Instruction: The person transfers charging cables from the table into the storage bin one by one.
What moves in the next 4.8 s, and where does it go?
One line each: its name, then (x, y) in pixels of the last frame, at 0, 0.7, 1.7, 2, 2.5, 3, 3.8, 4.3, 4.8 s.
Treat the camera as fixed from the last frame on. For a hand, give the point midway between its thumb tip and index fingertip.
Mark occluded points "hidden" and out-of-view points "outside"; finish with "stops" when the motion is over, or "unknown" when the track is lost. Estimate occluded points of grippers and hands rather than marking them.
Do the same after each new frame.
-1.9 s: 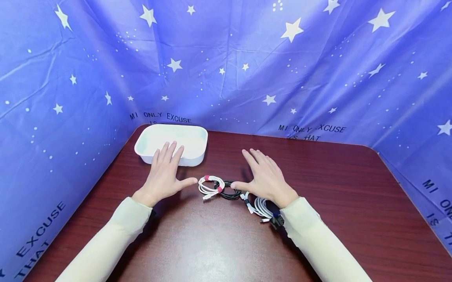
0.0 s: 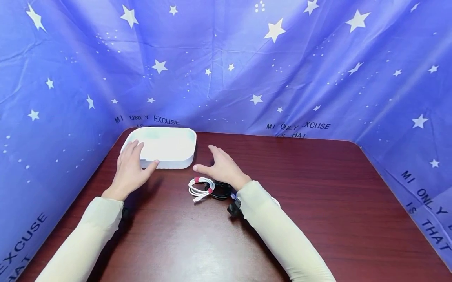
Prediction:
left hand: (156, 152) (141, 148) (128, 151) (129, 152) (129, 152) (129, 152) (131, 152) (134, 153) (135, 153)
right hand: (208, 156) (201, 153) (194, 153) (192, 151) (190, 152) (190, 151) (193, 152) stops

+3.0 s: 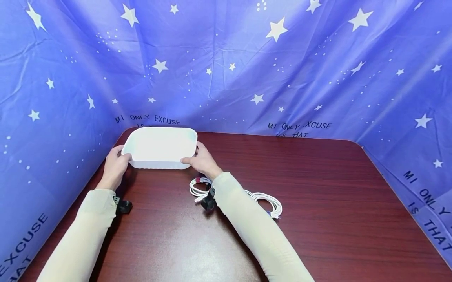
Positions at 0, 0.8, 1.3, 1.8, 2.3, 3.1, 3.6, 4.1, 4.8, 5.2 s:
white plastic storage bin: (160, 147) (161, 148) (162, 148) (164, 148) (165, 148) (169, 148) (171, 148) (174, 149) (177, 148) (179, 148)
left hand: (130, 152) (132, 152) (134, 153) (136, 153) (136, 153) (140, 153) (143, 153) (145, 153) (148, 153) (150, 153)
right hand: (191, 151) (194, 152) (195, 152) (197, 151) (197, 152) (201, 152) (203, 152) (205, 152) (208, 152) (210, 153)

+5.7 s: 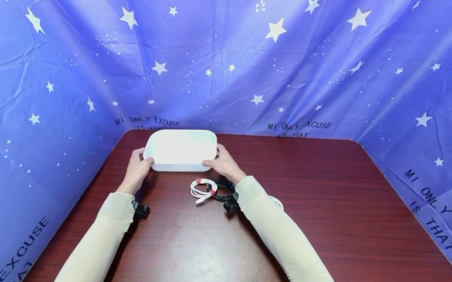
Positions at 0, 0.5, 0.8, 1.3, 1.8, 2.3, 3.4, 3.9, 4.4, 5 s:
white plastic storage bin: (180, 150) (183, 150) (184, 151) (187, 151) (189, 151) (192, 151) (196, 151) (199, 150) (201, 150) (203, 151)
left hand: (152, 155) (155, 155) (156, 155) (158, 156) (162, 156) (164, 155) (170, 155) (172, 155) (175, 155) (177, 155)
right hand: (212, 154) (215, 154) (216, 155) (219, 155) (222, 155) (224, 154) (229, 154) (231, 154) (234, 155) (235, 156)

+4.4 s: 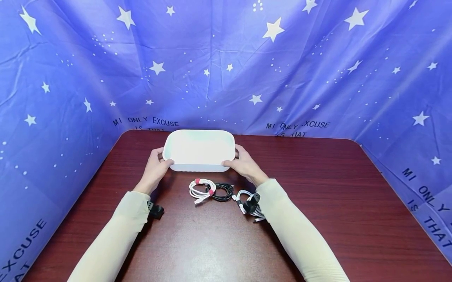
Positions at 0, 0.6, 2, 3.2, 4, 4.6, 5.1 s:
white plastic storage bin: (199, 150) (201, 151) (207, 151) (212, 151) (216, 152) (218, 152) (221, 152)
left hand: (173, 155) (175, 155) (181, 156) (187, 157) (191, 157) (194, 157) (196, 158)
right hand: (232, 154) (234, 155) (240, 156) (246, 157) (249, 158) (252, 158) (254, 159)

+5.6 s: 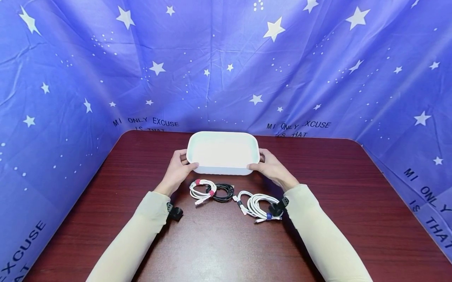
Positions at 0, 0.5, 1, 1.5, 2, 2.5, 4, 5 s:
right hand: (257, 159) (258, 159) (259, 159) (259, 160) (259, 159) (261, 161) (267, 194) (267, 198)

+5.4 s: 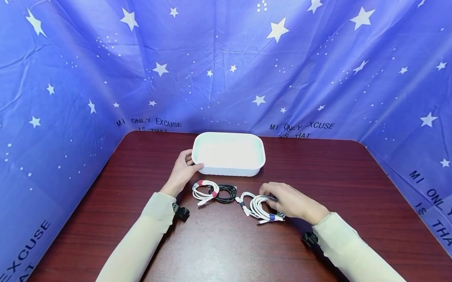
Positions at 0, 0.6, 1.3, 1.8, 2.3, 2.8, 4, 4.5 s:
coiled white cable with blue strap: (267, 208) (268, 208) (267, 206) (265, 201) (259, 192) (250, 180) (232, 157) (225, 153)
right hand: (270, 201) (269, 200) (270, 197) (267, 192) (263, 182) (255, 170) (237, 148) (231, 145)

